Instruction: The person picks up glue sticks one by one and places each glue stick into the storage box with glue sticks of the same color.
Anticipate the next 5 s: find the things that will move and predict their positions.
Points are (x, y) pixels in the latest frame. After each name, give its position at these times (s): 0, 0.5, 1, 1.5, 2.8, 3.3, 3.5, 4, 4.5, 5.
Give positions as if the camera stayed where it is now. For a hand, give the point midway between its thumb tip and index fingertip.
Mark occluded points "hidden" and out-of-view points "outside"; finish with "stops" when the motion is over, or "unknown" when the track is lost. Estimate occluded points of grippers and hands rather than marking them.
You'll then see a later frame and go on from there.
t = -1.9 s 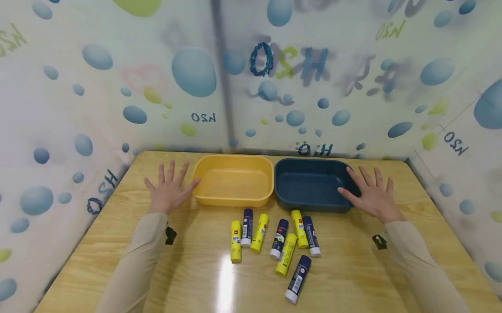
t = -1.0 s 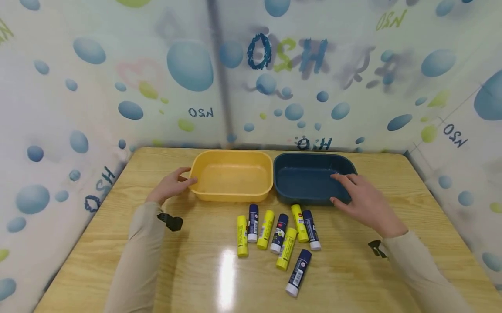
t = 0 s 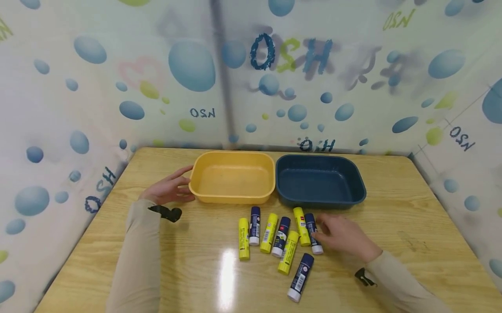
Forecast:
navy glue stick: (313, 234) (313, 230) (313, 230) (311, 229) (266, 187) (250, 177) (247, 172) (246, 171) (249, 172) (252, 170)
right hand: (310, 230) (307, 226) (306, 224) (301, 227) (258, 186) (245, 176) (242, 172) (242, 173) (246, 177) (248, 170)

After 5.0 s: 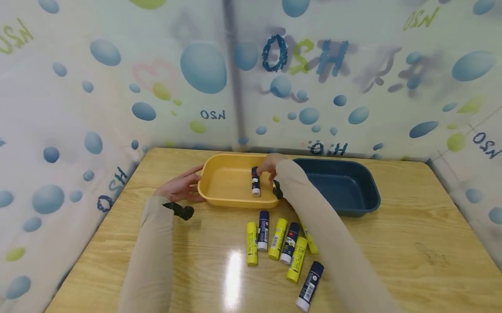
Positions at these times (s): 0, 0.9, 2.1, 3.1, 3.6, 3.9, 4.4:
yellow glue stick: (311, 243) (311, 243) (311, 232) (314, 234) (320, 236) (323, 225) (328, 209)
right hand: (257, 173) (267, 189) (306, 234) (304, 232) (310, 235) (315, 226) (319, 208)

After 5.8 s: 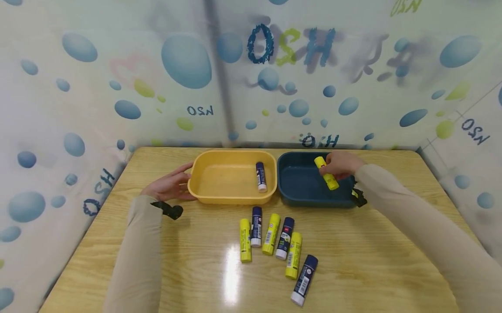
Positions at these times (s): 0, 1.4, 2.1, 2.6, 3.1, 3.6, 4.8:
yellow glue stick: (326, 173) (337, 183) (351, 183) stops
right hand: (319, 173) (332, 182) (331, 186) (320, 207) (314, 248) (307, 282) (298, 285)

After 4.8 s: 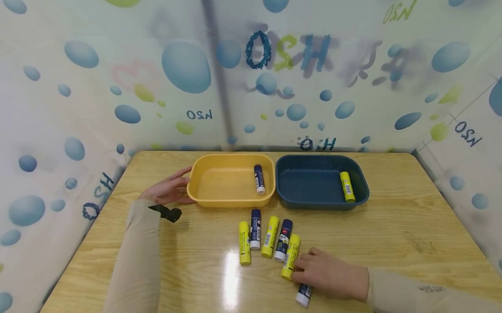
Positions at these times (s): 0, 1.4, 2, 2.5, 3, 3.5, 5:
navy glue stick: (306, 286) (295, 225) (278, 201) (268, 191) (255, 184) stops
right hand: (297, 286) (291, 222) (273, 200) (262, 189) (249, 184) (247, 186) (249, 181)

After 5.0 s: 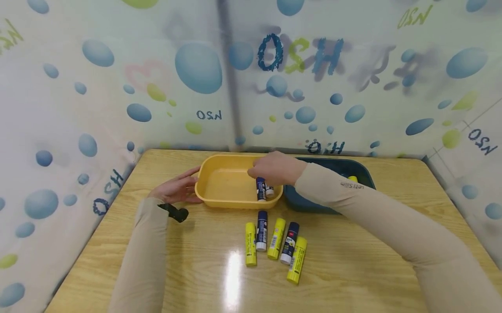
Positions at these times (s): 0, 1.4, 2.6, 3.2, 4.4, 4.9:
yellow glue stick: (297, 260) (297, 260) (302, 272) (305, 263) (324, 201) (328, 191)
right hand: (257, 182) (295, 261) (296, 267) (302, 255) (326, 198) (327, 187)

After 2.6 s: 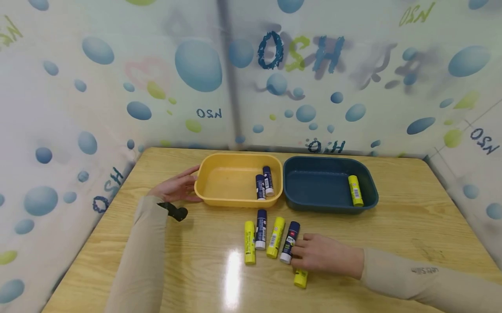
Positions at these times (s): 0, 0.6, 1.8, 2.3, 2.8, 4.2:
yellow glue stick: (301, 271) (304, 261) (324, 200) (328, 190) (328, 191) (342, 189)
right hand: (295, 266) (301, 254) (326, 197) (327, 186) (322, 187) (316, 209)

